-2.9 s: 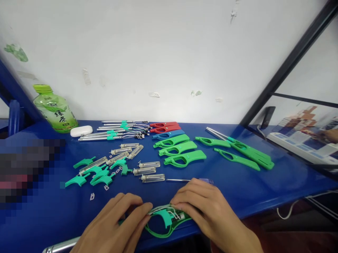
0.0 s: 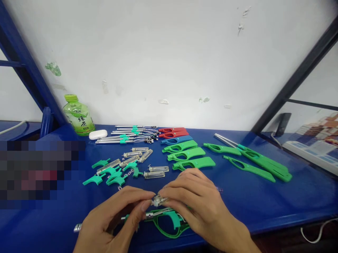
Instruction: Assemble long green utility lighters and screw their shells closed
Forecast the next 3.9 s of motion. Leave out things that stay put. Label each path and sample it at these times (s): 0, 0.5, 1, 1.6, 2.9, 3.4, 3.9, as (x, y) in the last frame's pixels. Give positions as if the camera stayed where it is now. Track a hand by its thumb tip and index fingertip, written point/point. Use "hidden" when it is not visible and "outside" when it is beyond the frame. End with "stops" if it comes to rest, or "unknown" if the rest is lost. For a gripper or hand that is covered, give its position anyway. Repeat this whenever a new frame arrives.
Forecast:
green utility lighter body with metal tube: (165, 222) (165, 222) (170, 219) (178, 219) stops
clear fuel tank: (160, 201) (158, 211) (197, 183) (193, 191) (193, 197) (194, 199) (193, 200)
right hand: (164, 199)/(161, 200) (165, 196)/(163, 213) (197, 182)/(190, 182) (198, 188)/(191, 194) (197, 194)/(188, 197) (193, 201)/(188, 201) (194, 201)/(188, 201)

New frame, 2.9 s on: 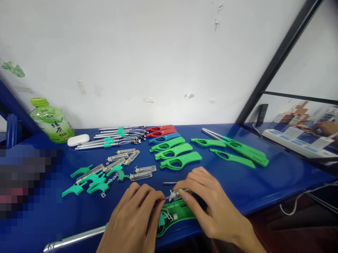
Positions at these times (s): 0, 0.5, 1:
right hand: (182, 190)/(173, 195) (178, 198)/(174, 199) (179, 198)/(173, 199)

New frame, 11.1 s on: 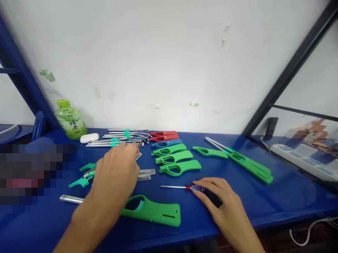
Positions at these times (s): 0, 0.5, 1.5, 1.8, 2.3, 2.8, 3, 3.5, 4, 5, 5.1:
green utility lighter body with metal tube: (143, 209) (143, 209) (143, 209) (143, 209) (143, 209) (143, 209) (143, 209) (143, 209) (143, 209) (137, 201) (134, 202)
green shell cover half: (156, 212) (156, 212) (156, 212) (156, 212) (156, 212) (156, 212) (156, 212) (156, 212) (156, 212) (175, 211) (173, 213)
screwdriver with clear and red handle: (188, 188) (188, 187) (203, 187) (204, 201) (204, 198) (202, 197) (202, 198) (201, 196) (210, 194) (191, 189) (189, 190)
tiny screw: hidden hidden (153, 180) (159, 183) (162, 185) (162, 184) (161, 184) (161, 186) (172, 200) hidden hidden
left hand: (131, 156)/(134, 158) (137, 168)/(131, 162) (158, 174)/(154, 181) (162, 178)/(160, 180) (162, 178)/(163, 181) (160, 178)/(162, 180) (159, 178)/(160, 179) (159, 178)/(156, 171) (165, 194)/(174, 176) (175, 217)/(179, 205) (172, 220)/(176, 210)
right hand: (195, 189)/(192, 184) (196, 190)/(193, 188) (215, 192)/(217, 192) (219, 207)/(216, 203) (218, 203)/(216, 200) (214, 200)/(215, 196) (213, 199)/(213, 195) (212, 197)/(210, 196) (220, 190)/(219, 181) (186, 188)/(188, 175) (182, 190)/(184, 179)

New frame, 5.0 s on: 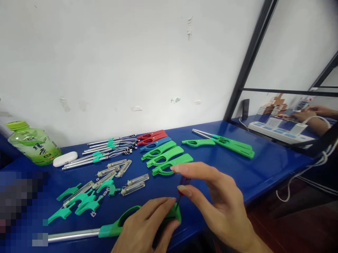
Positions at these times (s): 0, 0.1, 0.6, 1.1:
right hand: (178, 186)/(175, 174) (173, 190)/(172, 179) (178, 183)/(168, 174) (179, 187)/(168, 179)

